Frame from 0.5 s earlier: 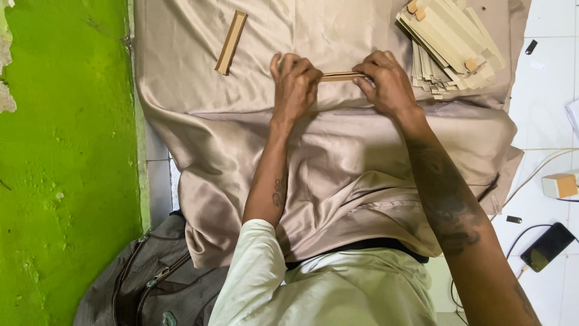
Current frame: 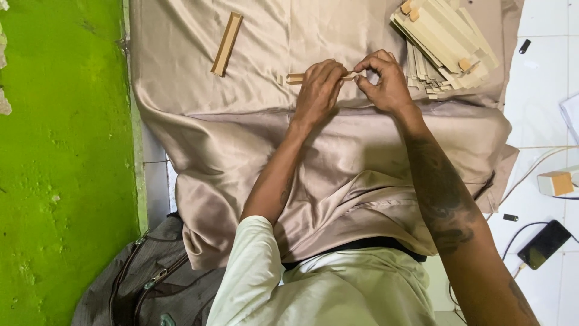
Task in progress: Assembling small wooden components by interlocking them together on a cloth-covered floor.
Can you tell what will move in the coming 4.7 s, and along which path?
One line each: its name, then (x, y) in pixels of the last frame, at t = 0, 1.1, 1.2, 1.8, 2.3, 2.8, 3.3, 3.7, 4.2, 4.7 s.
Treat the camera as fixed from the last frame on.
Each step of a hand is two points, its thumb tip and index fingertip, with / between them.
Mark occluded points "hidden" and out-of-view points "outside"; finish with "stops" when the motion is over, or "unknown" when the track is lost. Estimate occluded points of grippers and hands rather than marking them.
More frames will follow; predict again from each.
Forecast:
left hand: (340, 80)/(345, 74) (339, 80)/(341, 73) (339, 78)/(340, 73) (341, 79)/(341, 71) (341, 80)/(343, 70) (340, 84)/(337, 68) (334, 97)/(308, 40) (323, 94)/(318, 57) (331, 79)/(322, 69) (327, 79)/(320, 72)
right hand: (357, 77)/(355, 70) (351, 79)/(349, 72) (350, 79)/(349, 63) (356, 71)/(358, 49) (348, 73)/(356, 62) (339, 73)/(343, 66) (320, 79)/(327, 62) (330, 87)/(320, 75) (353, 77)/(349, 65) (350, 77)/(349, 74)

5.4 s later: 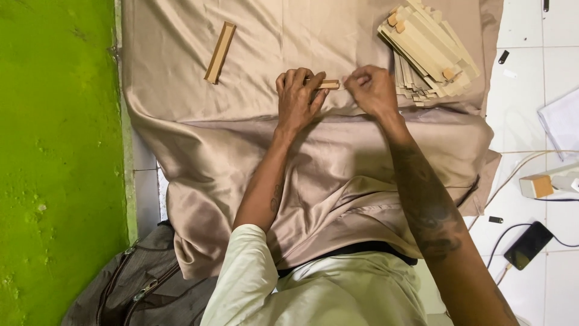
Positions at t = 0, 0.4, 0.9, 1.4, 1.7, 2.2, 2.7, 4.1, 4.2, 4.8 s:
left hand: (327, 90)/(324, 77) (327, 90)/(323, 80) (325, 88)/(321, 79) (325, 89)/(322, 78) (325, 89)/(322, 80) (317, 95)/(311, 80) (292, 94)/(294, 83) (288, 91)/(287, 86) (295, 94)/(292, 79) (286, 90)/(286, 83)
right hand: (347, 85)/(348, 80) (338, 81)/(334, 80) (340, 79)/(337, 86) (335, 85)/(340, 90) (330, 84)/(340, 87) (332, 90)/(327, 79) (329, 90)/(326, 78) (324, 91)/(325, 82) (325, 95)/(324, 74) (328, 90)/(328, 80)

